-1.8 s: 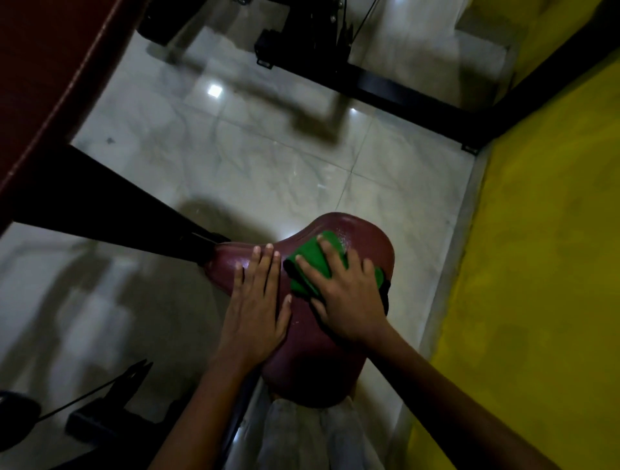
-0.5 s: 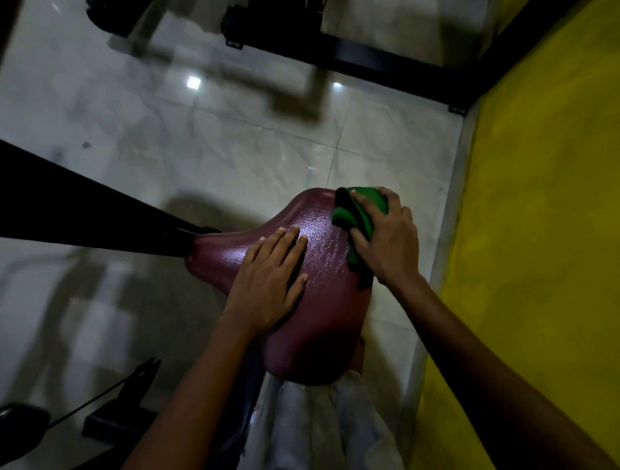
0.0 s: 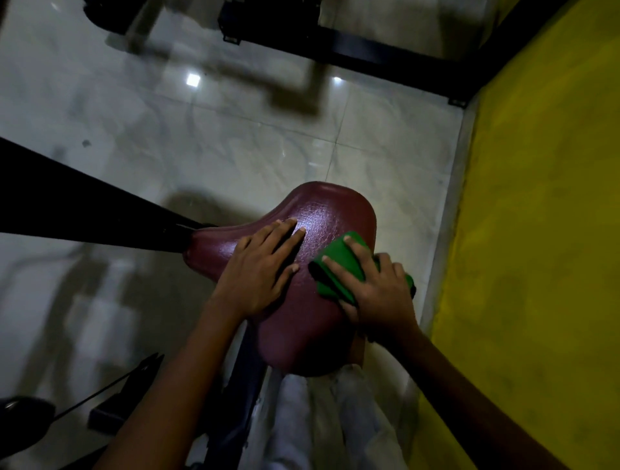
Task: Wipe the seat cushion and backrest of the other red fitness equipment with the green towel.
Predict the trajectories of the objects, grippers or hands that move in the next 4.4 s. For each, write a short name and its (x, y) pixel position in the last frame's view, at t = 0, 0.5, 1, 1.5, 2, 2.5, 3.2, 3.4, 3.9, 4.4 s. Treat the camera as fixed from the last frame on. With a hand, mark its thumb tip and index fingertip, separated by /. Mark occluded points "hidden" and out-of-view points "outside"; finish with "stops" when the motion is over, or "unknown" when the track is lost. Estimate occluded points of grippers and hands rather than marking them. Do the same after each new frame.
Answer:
green and black towel: (347, 268) (331, 293) (327, 271) (324, 250) (303, 234) (252, 237) (202, 277) (232, 277) (257, 296) (270, 311)
left hand: (296, 263)/(297, 230) (285, 268)/(286, 238) (274, 272)/(275, 239) (275, 270)/(277, 233) (276, 272)/(255, 250) (300, 281)/(274, 277) (299, 283)/(271, 292) (300, 282)/(273, 291) (333, 287)/(314, 310) (348, 283)/(326, 300)
right hand: (333, 284)/(329, 251) (325, 318)/(305, 289) (326, 293)/(302, 260) (329, 276)/(298, 255) (326, 259)/(285, 251) (277, 242)/(240, 251) (227, 281)/(198, 293) (268, 271)/(236, 292) (286, 289)/(262, 312) (290, 298)/(279, 330)

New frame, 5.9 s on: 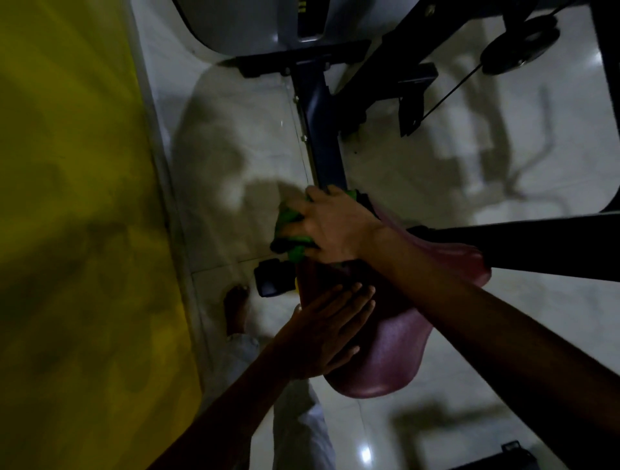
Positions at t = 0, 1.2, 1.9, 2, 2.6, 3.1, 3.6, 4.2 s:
green and black towel: (295, 228) (434, 249) (478, 292) (469, 297) (449, 307) (448, 311) (428, 335) (393, 392)
left hand: (358, 340)/(368, 297) (387, 277)/(395, 224) (398, 285)/(424, 247) (402, 287)/(435, 251) (397, 293)/(461, 260) (403, 296)/(450, 262) (397, 293)/(453, 286) (383, 296)/(419, 320)
right hand: (297, 250)/(274, 227) (419, 231)/(410, 215) (503, 257)/(510, 245) (504, 267)/(510, 259) (494, 292)/(486, 290) (482, 302)/(485, 297) (459, 318)/(457, 313) (427, 390)/(423, 386)

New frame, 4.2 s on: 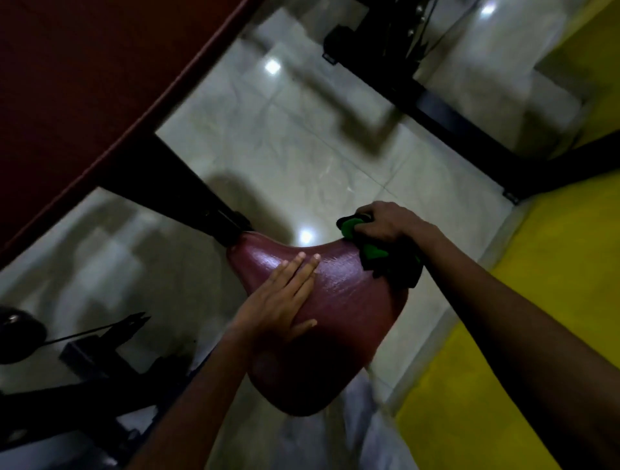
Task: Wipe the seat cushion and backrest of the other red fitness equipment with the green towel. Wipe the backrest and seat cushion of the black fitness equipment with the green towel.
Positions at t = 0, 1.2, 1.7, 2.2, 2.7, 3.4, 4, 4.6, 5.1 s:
green and black towel: (375, 249) (385, 344) (367, 368) (341, 391) (349, 382) (361, 386) outside hidden hidden
left hand: (317, 316)/(311, 270) (341, 343)/(359, 285) (337, 345)/(358, 287) (335, 346)/(356, 288) (334, 345)/(354, 289) (342, 337)/(342, 299) outside unknown
right hand: (355, 228)/(353, 225) (402, 325)/(399, 318) (380, 357)/(381, 348) (361, 384)/(369, 366) (370, 372)/(376, 357) (373, 367)/(396, 360) outside unknown

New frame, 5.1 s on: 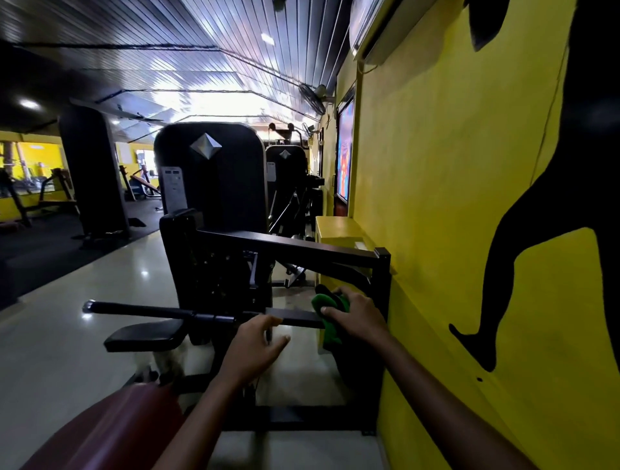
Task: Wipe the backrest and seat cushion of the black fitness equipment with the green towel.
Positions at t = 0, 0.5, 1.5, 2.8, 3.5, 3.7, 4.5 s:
green and black towel: (337, 325) (342, 297) (281, 274) (134, 266) (81, 260) (73, 257) (75, 240)
left hand: (289, 335)/(282, 319) (300, 303)/(295, 294) (251, 292)/(241, 287) (91, 284)/(75, 281) (31, 273)/(17, 271) (20, 268)/(9, 265) (37, 242)/(36, 237)
right hand: (322, 306)/(332, 293) (326, 279)/(330, 271) (267, 263)/(267, 259) (115, 256)/(115, 254) (58, 249)/(60, 247) (53, 246)/(56, 245) (66, 231)/(74, 229)

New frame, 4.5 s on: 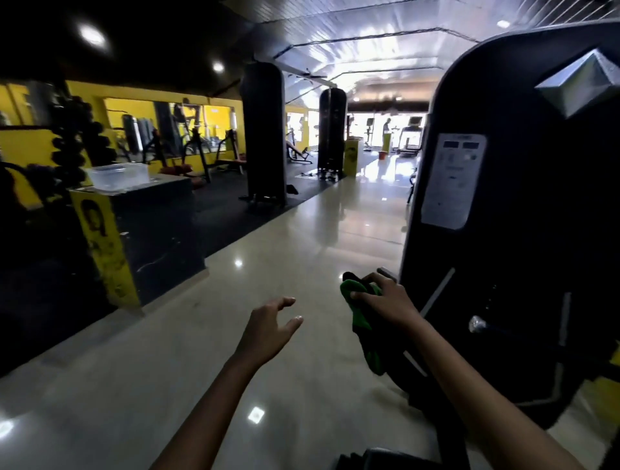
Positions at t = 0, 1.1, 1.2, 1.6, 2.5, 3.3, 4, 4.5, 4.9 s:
green and black towel: (366, 320) (513, 380) (539, 395) (591, 384) outside outside outside outside outside
left hand: (300, 316)/(294, 297) (472, 310)/(488, 298) (489, 320)/(507, 308) (562, 322)/(592, 314) outside outside outside outside outside
right hand: (351, 294)/(358, 285) (522, 342)/(560, 357) (547, 350)/(587, 366) (607, 341)/outside outside outside outside outside outside

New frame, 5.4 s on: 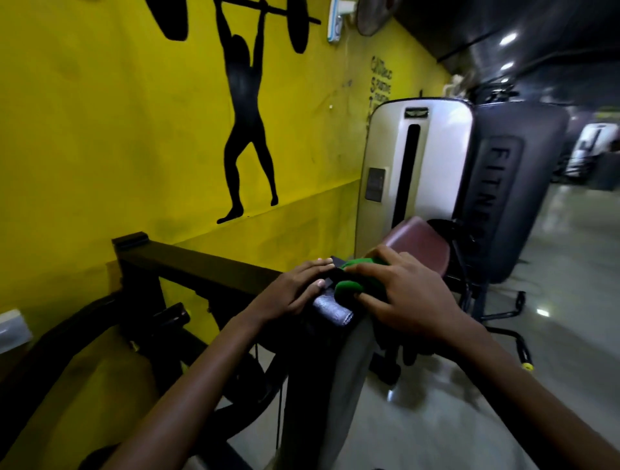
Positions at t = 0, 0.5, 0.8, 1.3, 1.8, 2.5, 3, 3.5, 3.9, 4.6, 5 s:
green and black towel: (356, 281) (342, 288) (330, 300) (335, 298) (371, 277) (403, 287) (405, 295) (400, 317) (391, 312) (385, 356) (380, 370)
left hand: (328, 281)/(332, 267) (318, 280)/(333, 266) (320, 278)/(334, 265) (322, 279)/(333, 265) (350, 287)/(350, 263) (378, 290)/(379, 264) (382, 298)/(368, 267) (389, 291)/(373, 260) (386, 315)/(393, 277) (381, 324)/(383, 298) (376, 345)/(375, 318)
right hand: (348, 290)/(338, 264) (334, 303)/(328, 276) (323, 326)/(317, 292) (327, 331)/(316, 296) (367, 282)/(361, 255) (407, 267)/(405, 254) (403, 263)/(404, 266) (391, 293)/(396, 298) (391, 292)/(375, 289) (377, 334)/(364, 329) (367, 346)/(365, 345)

